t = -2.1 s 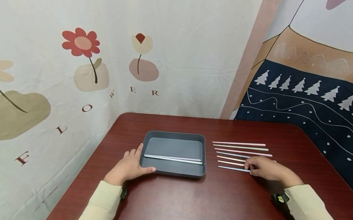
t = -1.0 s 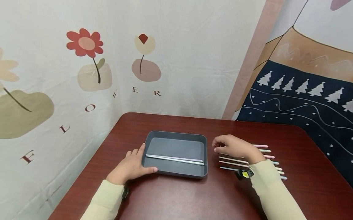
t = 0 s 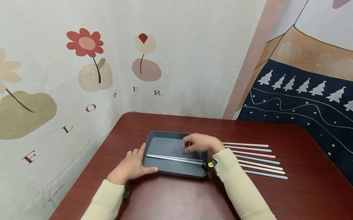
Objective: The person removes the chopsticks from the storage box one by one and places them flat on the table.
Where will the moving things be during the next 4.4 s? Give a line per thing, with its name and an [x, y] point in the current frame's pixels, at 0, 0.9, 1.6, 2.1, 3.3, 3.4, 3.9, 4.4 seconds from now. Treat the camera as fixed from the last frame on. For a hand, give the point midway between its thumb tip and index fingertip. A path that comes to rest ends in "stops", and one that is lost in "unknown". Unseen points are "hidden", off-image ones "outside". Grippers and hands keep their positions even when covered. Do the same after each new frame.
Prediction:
light purple chopstick: [175, 158] [175, 157] [176, 154] [174, 152] [191, 147] [195, 147] [217, 151] [244, 166]
right hand: [180, 151] [171, 157] [170, 156] [169, 153] [189, 148] [193, 148] [215, 152] [240, 166]

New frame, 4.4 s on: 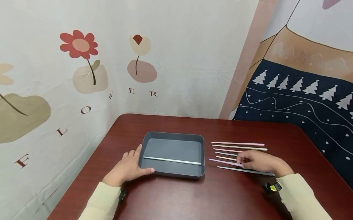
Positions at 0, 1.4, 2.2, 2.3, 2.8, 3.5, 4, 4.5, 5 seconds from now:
light purple chopstick: [240, 165] [249, 174] stops
right hand: [237, 166] [246, 176] [247, 176] [246, 176] [241, 170] [196, 148] [174, 152] [169, 159] [168, 162]

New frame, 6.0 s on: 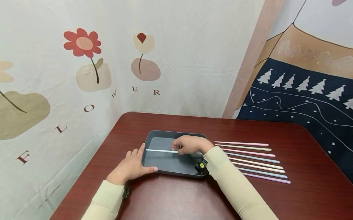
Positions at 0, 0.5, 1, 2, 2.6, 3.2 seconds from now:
pale green chopstick: [174, 152] [175, 146] [193, 149] [249, 172] [255, 180] [257, 181]
right hand: [171, 153] [175, 147] [194, 151] [246, 173] [250, 182] [251, 182]

